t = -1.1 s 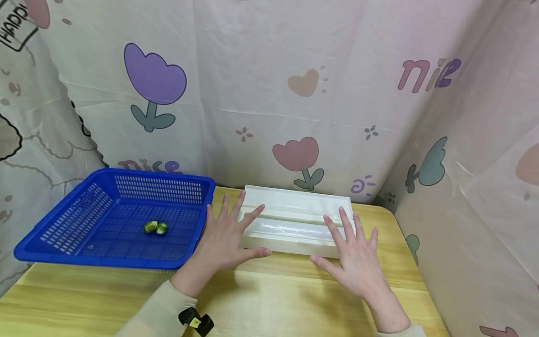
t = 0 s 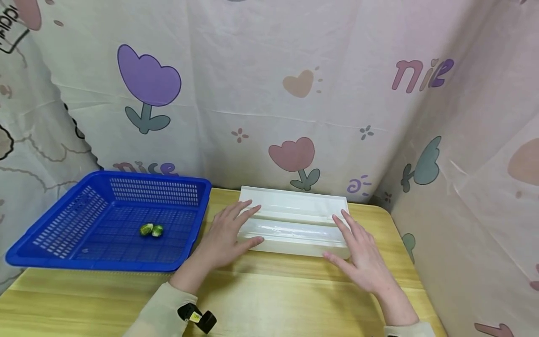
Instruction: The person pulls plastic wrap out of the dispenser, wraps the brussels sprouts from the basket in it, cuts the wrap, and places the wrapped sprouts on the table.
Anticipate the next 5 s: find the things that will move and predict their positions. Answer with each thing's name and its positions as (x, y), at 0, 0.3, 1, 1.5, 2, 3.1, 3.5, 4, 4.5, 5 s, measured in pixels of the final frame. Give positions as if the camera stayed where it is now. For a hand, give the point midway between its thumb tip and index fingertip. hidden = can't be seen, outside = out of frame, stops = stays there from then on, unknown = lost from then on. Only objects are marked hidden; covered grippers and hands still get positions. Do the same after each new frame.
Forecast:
clear plastic wrap: (291, 231) (291, 231) (295, 231) (295, 229) (295, 226) (297, 220) (298, 217) (298, 211) (300, 204) (301, 193)
left hand: (255, 223) (253, 226) (250, 224) (251, 224) (249, 216) (249, 204) (249, 196) (248, 185) (250, 172) (248, 154)
right hand: (326, 237) (331, 234) (331, 236) (331, 233) (331, 234) (338, 218) (342, 212) (347, 202) (354, 191) (362, 173)

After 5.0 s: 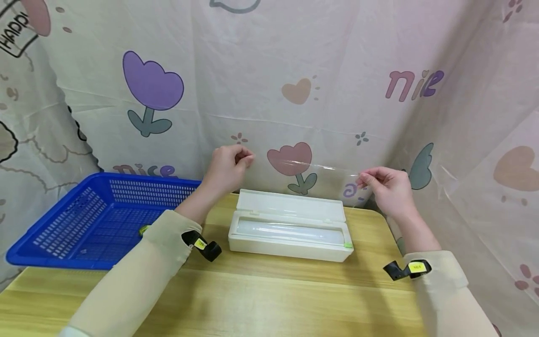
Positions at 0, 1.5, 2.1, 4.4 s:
clear plastic wrap: (299, 195) (305, 174) (312, 204) (287, 299)
left hand: (248, 157) (250, 124) (236, 187) outside
right hand: (357, 177) (383, 151) (406, 214) unknown

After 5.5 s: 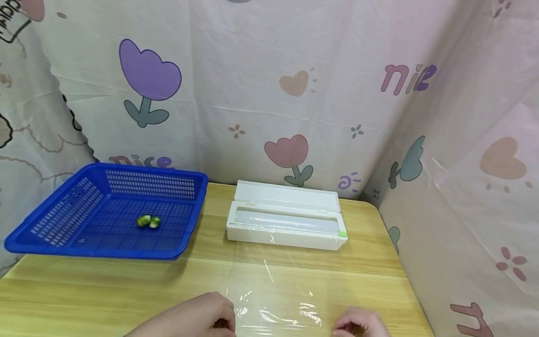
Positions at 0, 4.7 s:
left hand: outside (139, 222)

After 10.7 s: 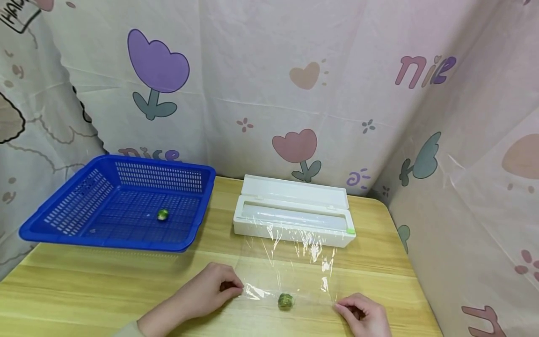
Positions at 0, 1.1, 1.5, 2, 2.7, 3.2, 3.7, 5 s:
clear plastic wrap: (288, 270) (287, 272) (289, 270) (289, 264) (290, 256) (289, 253) (289, 251) (288, 248)
brussels sprout: (286, 301) (286, 301) (286, 301) (288, 289) (287, 276) (287, 266) (287, 259) (285, 254)
left hand: (236, 295) (264, 297) (280, 308) (282, 294) (282, 282) (282, 271) (281, 263) (282, 258)
right hand: (331, 310) (301, 304) (282, 309) (281, 297) (280, 283) (282, 270) (282, 266) (283, 258)

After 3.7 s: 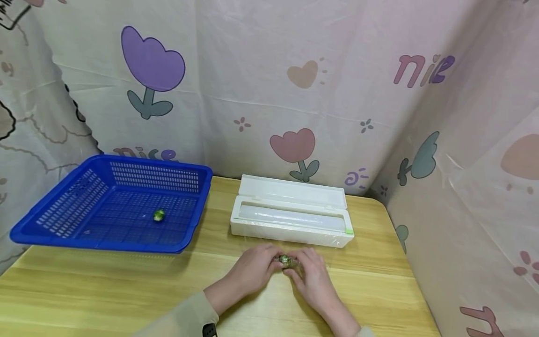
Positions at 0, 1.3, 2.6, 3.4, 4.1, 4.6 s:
clear plastic wrap: (287, 252) (286, 249) (288, 252) (296, 258) (308, 263) (308, 263)
left hand: (279, 264) (280, 259) (278, 258) (277, 255) (290, 253) (326, 240)
right hand: (280, 267) (281, 259) (290, 257) (341, 231) stops

